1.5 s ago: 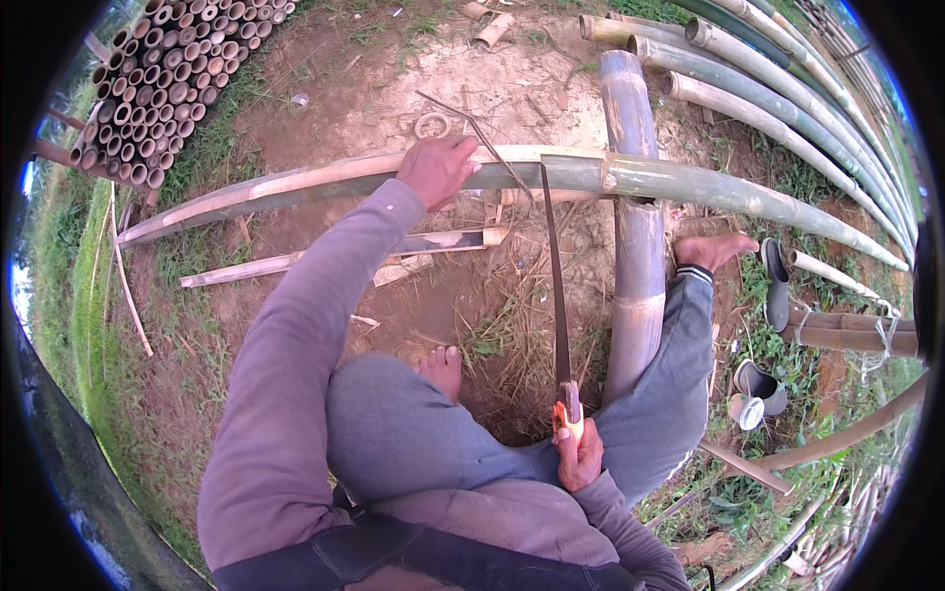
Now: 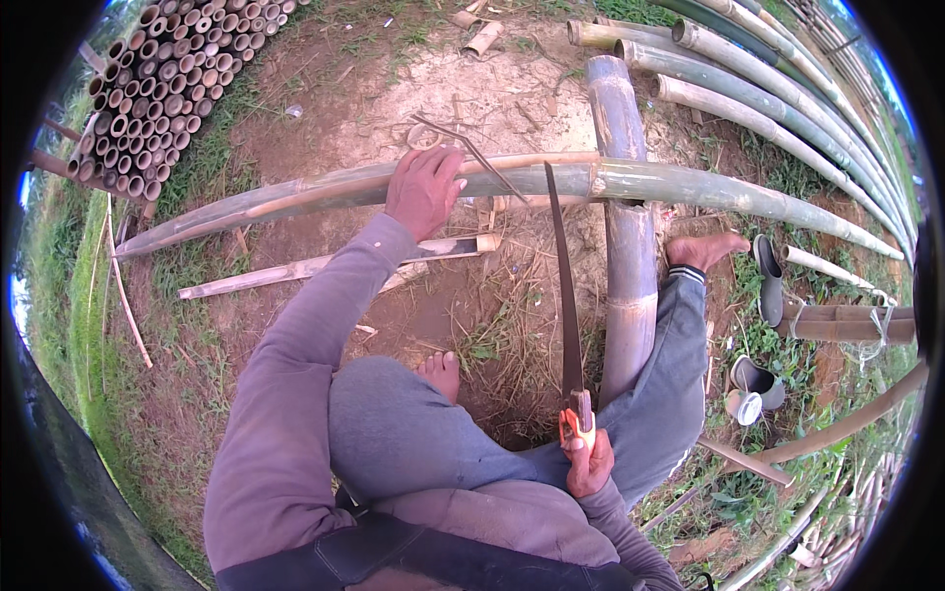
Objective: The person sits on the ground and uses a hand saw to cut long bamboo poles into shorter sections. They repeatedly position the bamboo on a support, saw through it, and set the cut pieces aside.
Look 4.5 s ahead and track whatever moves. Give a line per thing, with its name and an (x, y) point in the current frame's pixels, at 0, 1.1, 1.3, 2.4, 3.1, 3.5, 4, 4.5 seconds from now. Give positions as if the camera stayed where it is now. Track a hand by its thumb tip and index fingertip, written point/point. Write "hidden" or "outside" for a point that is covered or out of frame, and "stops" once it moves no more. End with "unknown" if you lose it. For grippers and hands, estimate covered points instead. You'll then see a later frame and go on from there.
hand saw with orange handle: (571, 347) (698, 276) (712, 282) (645, 248) (641, 222) (644, 281) (639, 224) (636, 243)
long green bamboo pole: (591, 179) (599, 182) (636, 181) (646, 182) stops
long thin bamboo strip: (354, 177) (363, 238) stops
left hand: (463, 186)/(462, 157) (427, 207)/(439, 161) (480, 202)/(494, 156) (608, 174)/(577, 160) (608, 174)/(575, 160) (603, 175)/(572, 156) (663, 574)/(683, 528) unknown
right hand: (574, 438)/(577, 414) (650, 357)/(668, 342) (659, 361)/(680, 345) (638, 330)/(667, 308) (641, 298)/(659, 279) (641, 359)/(663, 334) (614, 280)/(644, 256) (621, 289)/(656, 259)

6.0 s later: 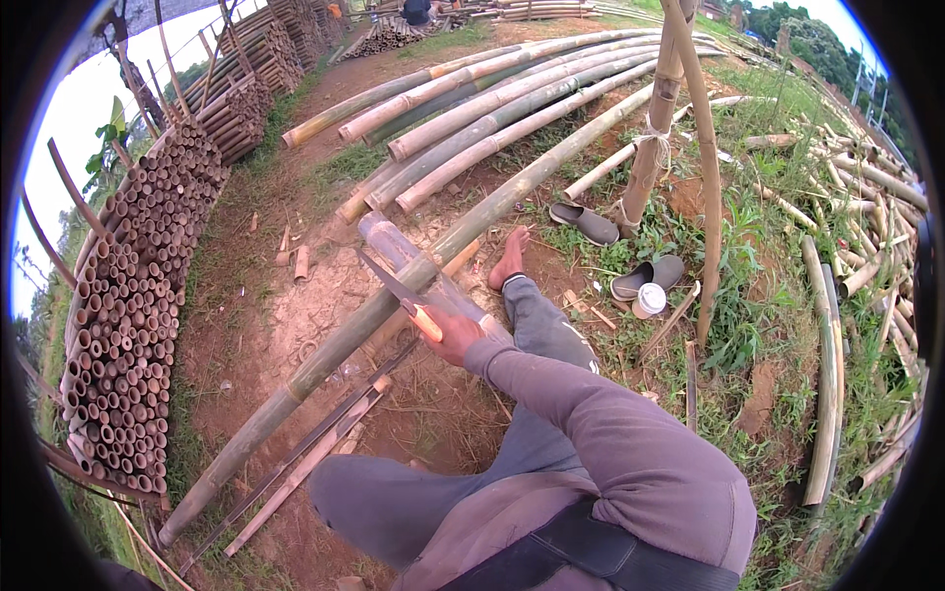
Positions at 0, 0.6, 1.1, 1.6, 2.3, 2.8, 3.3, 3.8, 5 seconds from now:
hand saw with orange handle: (403, 298) (402, 297) (403, 297) (418, 300) (418, 293) (402, 279) (414, 294) (434, 314) (395, 273)
long green bamboo pole: (428, 266) (428, 266) (428, 266) (428, 266) (440, 267) (442, 264) (443, 264) (443, 263) (453, 250)
right hand: (423, 339)/(422, 309) (421, 338)/(420, 308) (419, 339)/(417, 308) (428, 327)/(434, 303) (453, 325)/(455, 304) (435, 307)/(437, 291) (449, 325)/(452, 304) (465, 345)/(473, 324) (431, 299)/(434, 284)

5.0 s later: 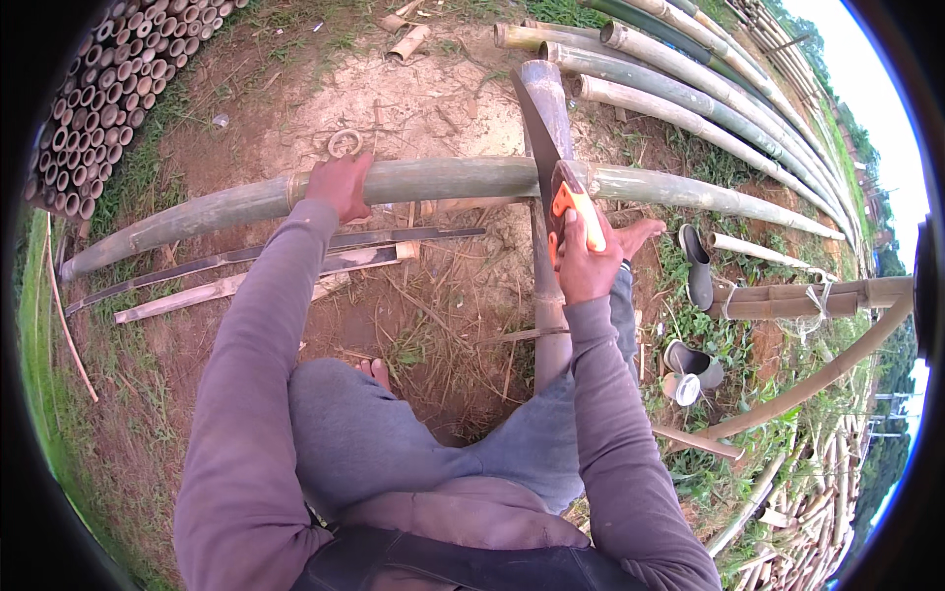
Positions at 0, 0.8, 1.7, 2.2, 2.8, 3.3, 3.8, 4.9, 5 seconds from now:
hand saw with orange handle: (551, 165) (562, 264) (548, 165) (549, 175) (546, 165) (550, 199) (557, 256) (572, 274) (569, 266)
right hand: (569, 237)/(580, 218) (578, 343)/(587, 316) (565, 222)/(573, 205) (570, 250)/(576, 235) (565, 198)/(566, 187) (570, 247)/(577, 233) (579, 324)/(592, 298) (594, 377)/(607, 345) (588, 355)/(602, 327)

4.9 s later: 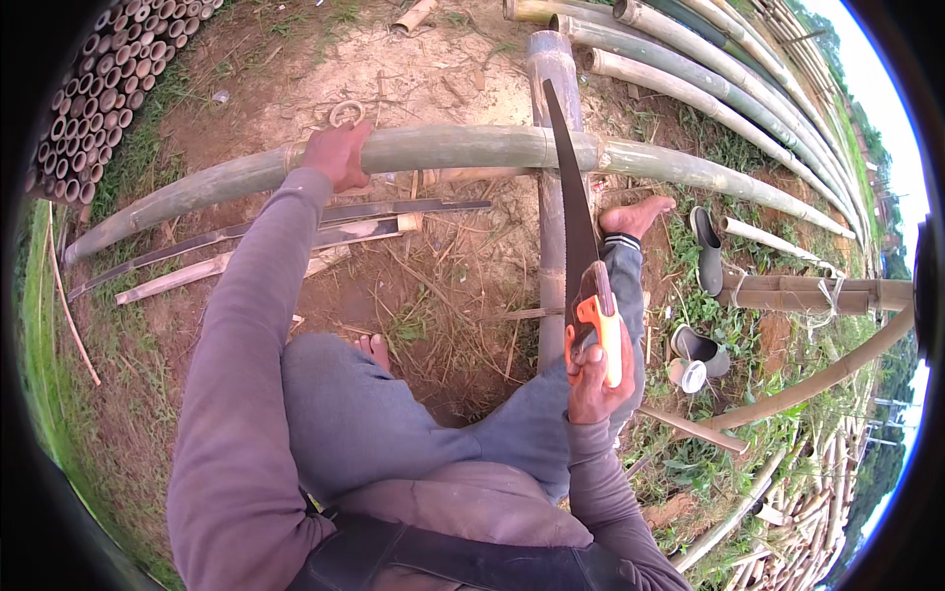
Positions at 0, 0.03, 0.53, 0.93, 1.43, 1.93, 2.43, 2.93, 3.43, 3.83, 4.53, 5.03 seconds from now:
hand saw with orange handle: (580, 244) (577, 235) (563, 171) (567, 176) (565, 196) (559, 194) (554, 141) (549, 130) (552, 135) (563, 263) (547, 135) (548, 145)
right hand: (602, 354)/(616, 320) (596, 329)/(611, 301) (579, 244)/(596, 224) (592, 255)/(601, 254) (568, 285)/(584, 274) (578, 267)/(588, 258) (568, 197)/(573, 201) (558, 174)/(563, 179) (559, 175)/(561, 180) (571, 347)/(579, 342) (551, 180)/(559, 180) (548, 209)/(554, 213)

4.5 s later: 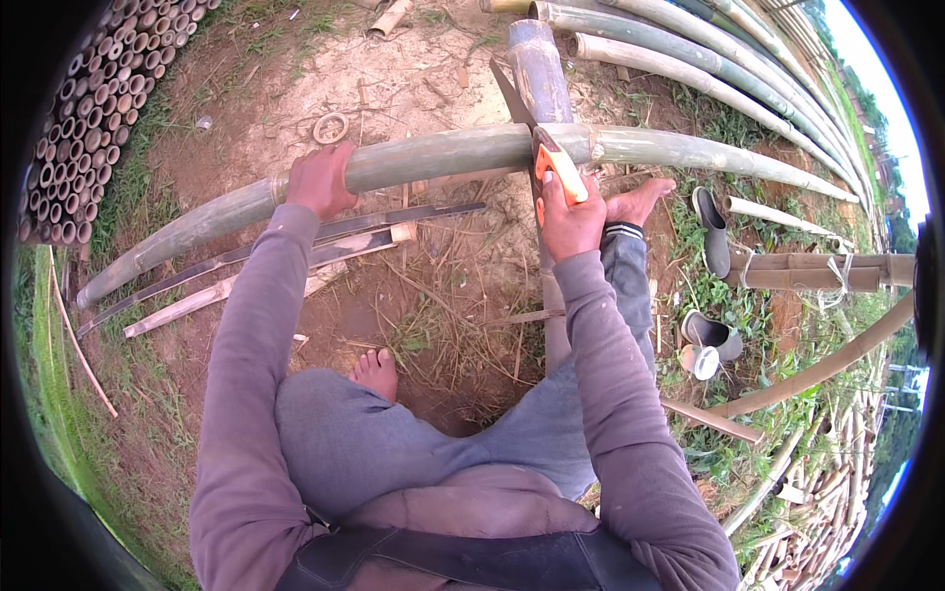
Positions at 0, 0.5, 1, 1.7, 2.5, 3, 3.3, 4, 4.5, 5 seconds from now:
hand saw with orange handle: (534, 136) (537, 145) (531, 167) (672, 298) hidden hidden hidden hidden hidden (665, 257)
long green bamboo pole: (583, 143) (581, 143) (581, 144) (667, 150) stops
short green bamboo section: hidden hidden hidden (360, 266) (210, 356) (217, 460) (244, 547) (276, 525) (278, 522) (245, 479)
left hand: (351, 198)/(350, 154) (351, 197)/(349, 154) (347, 198)/(344, 149) (332, 279)/(331, 224) (208, 305)/(227, 291) (222, 414)/(235, 390) (242, 505)/(249, 489) (259, 490)/(283, 532) (260, 487)/(282, 484) (261, 363)/(249, 353)
right hand: (543, 183)/(552, 181) (543, 213)/(550, 216) (536, 223)/(542, 223) (651, 338)/(664, 334) (567, 300)/(557, 284) (524, 175)/(515, 174) (328, 259)/(351, 260) (493, 348)/(500, 344) (490, 354)/(496, 342) (461, 379)/(470, 363)

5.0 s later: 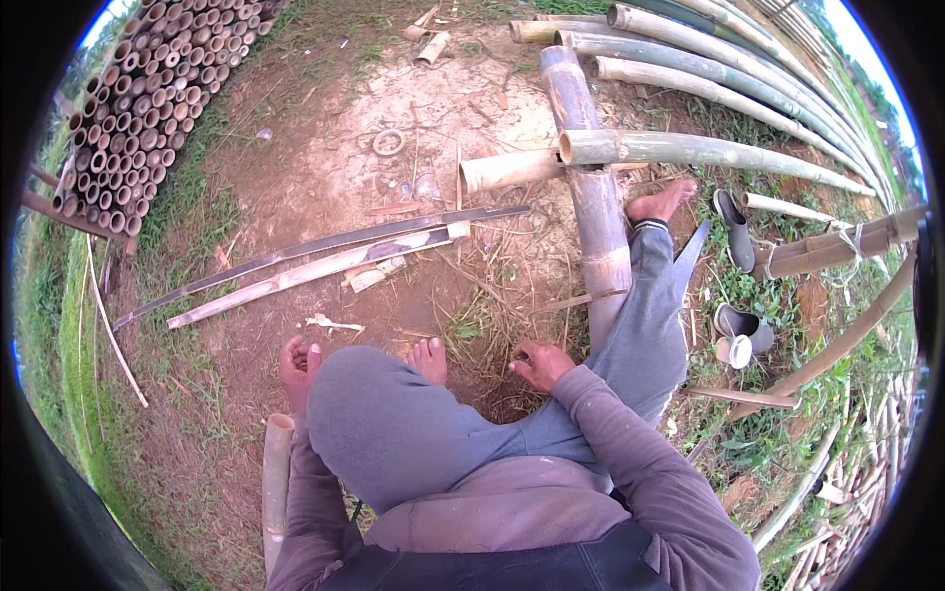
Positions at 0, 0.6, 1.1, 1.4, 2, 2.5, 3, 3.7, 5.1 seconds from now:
long green bamboo pole: (709, 154) (759, 155) (705, 143) (619, 147) (472, 205) (392, 186) (341, 198) (329, 204) (329, 204)
long thin bamboo strip: (317, 245) (317, 245) (317, 245) (317, 245) (317, 245) (317, 245) (318, 256) (294, 276) (289, 255)
left hand: (314, 349)/(302, 341) (614, 182)/(627, 130) (465, 172)/(475, 120) (198, 247)/(181, 207) (186, 242)/(203, 237) (207, 262)/(211, 267) (357, 249)/(352, 232) (368, 272)/(372, 261) (335, 247)/(343, 231)
right hand: (510, 368)/(518, 355) (481, 375)/(486, 362) (526, 334)/(530, 319) (704, 165)/(672, 160) (399, 313)/(391, 273) (526, 179)/(520, 141) (519, 188)/(509, 154) (514, 261)/(509, 241) (486, 226)/(478, 199)

